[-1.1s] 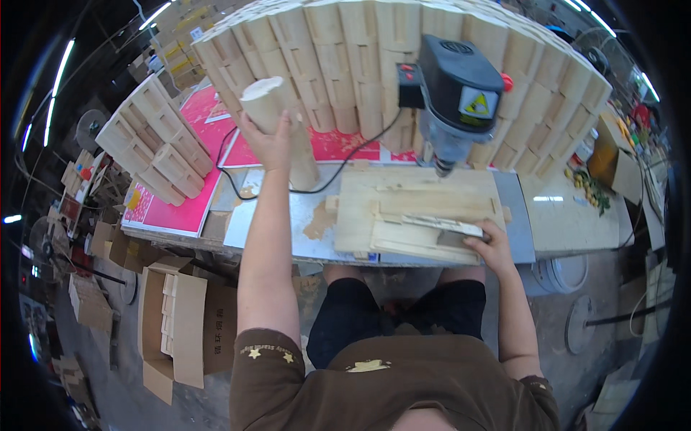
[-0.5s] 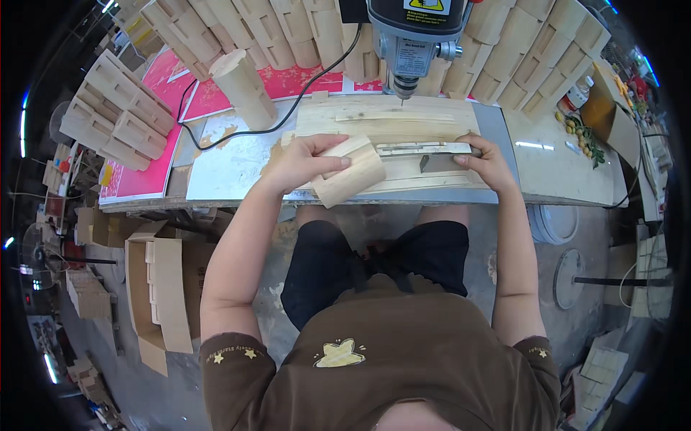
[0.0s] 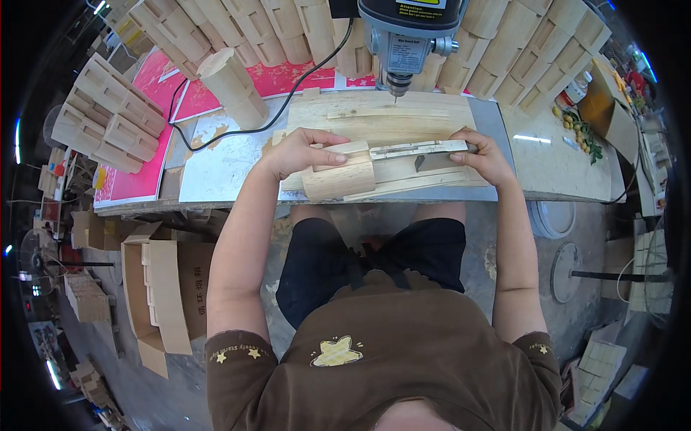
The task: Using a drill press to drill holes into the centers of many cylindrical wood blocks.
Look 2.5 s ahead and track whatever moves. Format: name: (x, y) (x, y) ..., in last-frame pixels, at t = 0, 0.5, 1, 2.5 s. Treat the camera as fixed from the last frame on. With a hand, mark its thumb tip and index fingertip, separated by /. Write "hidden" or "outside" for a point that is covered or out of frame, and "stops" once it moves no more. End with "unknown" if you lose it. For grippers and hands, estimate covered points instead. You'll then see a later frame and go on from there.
cylindrical wood block: (339, 171) (384, 164) (388, 142) (376, 125)
wood and metal drilling jig: (422, 151) (423, 151) (431, 136) (418, 110)
drill press feed lever with red knob: outside outside outside (471, 64)
left hand: (346, 160)/(346, 143) (332, 102)/(347, 105) (364, 166)/(351, 146) (358, 154)/(350, 132)
right hand: (451, 158)/(447, 143) (440, 160)/(440, 143) (443, 150)/(458, 128) (473, 70)/(473, 70)

